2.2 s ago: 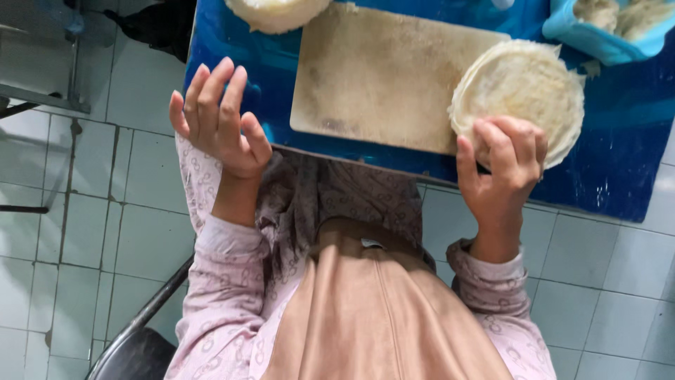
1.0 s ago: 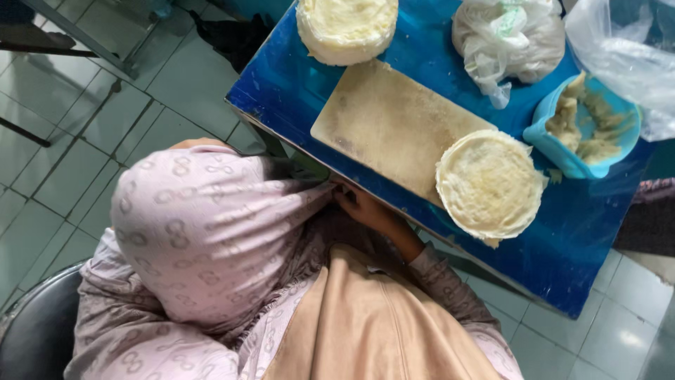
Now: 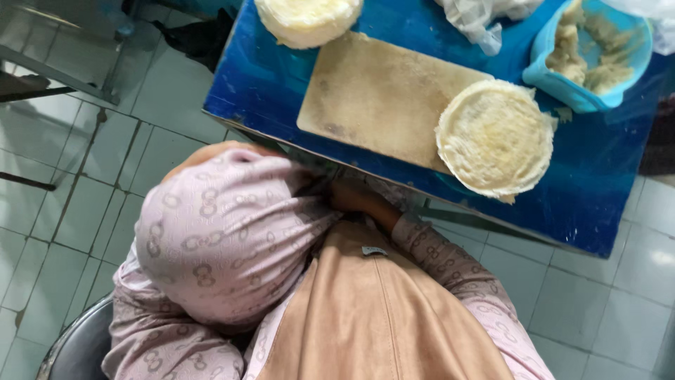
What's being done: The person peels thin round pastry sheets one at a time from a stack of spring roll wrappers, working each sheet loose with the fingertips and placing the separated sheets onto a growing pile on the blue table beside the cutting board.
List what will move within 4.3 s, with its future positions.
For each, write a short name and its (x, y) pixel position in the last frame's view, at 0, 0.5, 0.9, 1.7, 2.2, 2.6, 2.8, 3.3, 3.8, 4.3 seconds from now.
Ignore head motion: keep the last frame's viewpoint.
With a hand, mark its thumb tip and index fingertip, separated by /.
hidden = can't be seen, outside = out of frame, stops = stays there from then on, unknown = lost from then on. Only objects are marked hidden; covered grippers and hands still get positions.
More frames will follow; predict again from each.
small stack of spring roll wrappers: (495, 137) (495, 137) (495, 137) (495, 137) (495, 137) (495, 137) (495, 137) (505, 128) (475, 129) (444, 123)
left hand: (217, 158)/(200, 123) (216, 145)/(202, 101) (201, 118)/(200, 81) (221, 103)/(217, 64) (219, 105)/(214, 69) (234, 70)/(223, 25) (348, 113)/(368, 81) (406, 143)/(427, 111) (432, 123)/(452, 117) (415, 114)/(433, 97)
right hand: (317, 198)/(315, 193) (321, 191)/(326, 181) (307, 160)/(313, 134) (309, 162)/(299, 153) (303, 170)/(305, 155) (347, 186)/(348, 178) (384, 237)/(386, 237) (467, 139)/(477, 133) (449, 142)/(450, 140) (550, 176)/(539, 170)

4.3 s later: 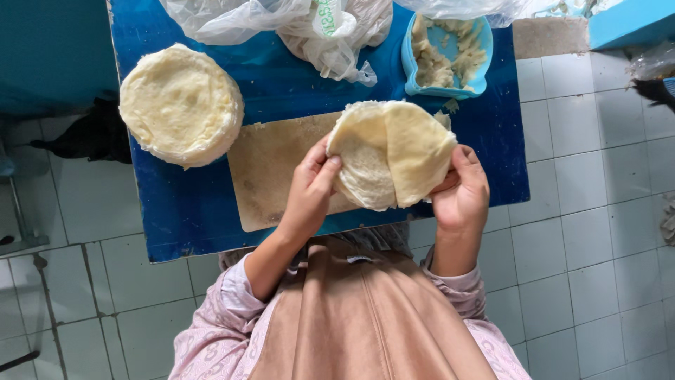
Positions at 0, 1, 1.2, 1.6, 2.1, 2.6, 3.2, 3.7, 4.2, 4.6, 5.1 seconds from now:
small stack of spring roll wrappers: (364, 158) (280, 136) stops
thin round pastry sheet: (420, 151) (401, 155) stops
thin round pastry sheet: hidden hidden hidden hidden hidden hidden hidden (373, 162) (497, 136) (294, 141) (294, 141)
thin round pastry sheet: hidden (364, 134) (363, 132) (360, 135) (341, 146) (346, 139) (348, 136) (302, 166) (260, 165) (275, 157) (279, 155)
right hand: (464, 151)/(454, 149) (369, 155)/(374, 153) (367, 156)/(372, 153) (365, 157)/(367, 154) (330, 180)/(329, 174) (337, 179)/(341, 176) (340, 175)/(339, 155) (424, 160)/(416, 146) (488, 149)/(487, 147) (296, 203)/(300, 184) (305, 189)/(305, 182)

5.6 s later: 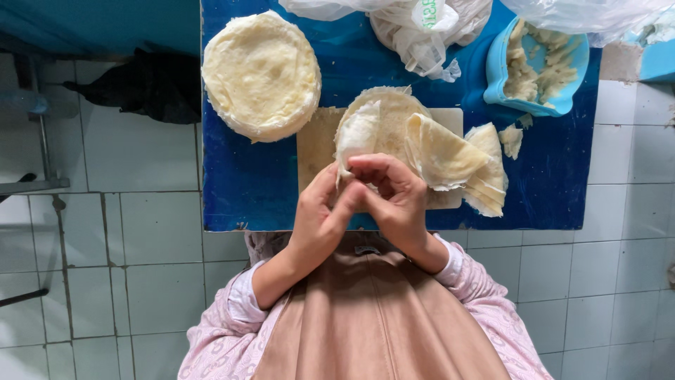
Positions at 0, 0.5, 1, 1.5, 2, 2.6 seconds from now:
thin round pastry sheet: (358, 137) (352, 140) (361, 158) (396, 159) (474, 142) (295, 106)
thin round pastry sheet: hidden hidden (319, 169) (284, 166) (327, 144) (327, 171)
left hand: (358, 187)/(355, 158) (345, 182)/(347, 164) (284, 161)/(300, 154) (212, 169)/(221, 157) (347, 172)/(341, 143) (258, 111)/(264, 95)
right hand: (358, 185)/(359, 165) (364, 181)/(365, 164) (402, 153)/(399, 150) (459, 151)/(454, 140) (520, 142)/(520, 143) (316, 67)/(311, 63)

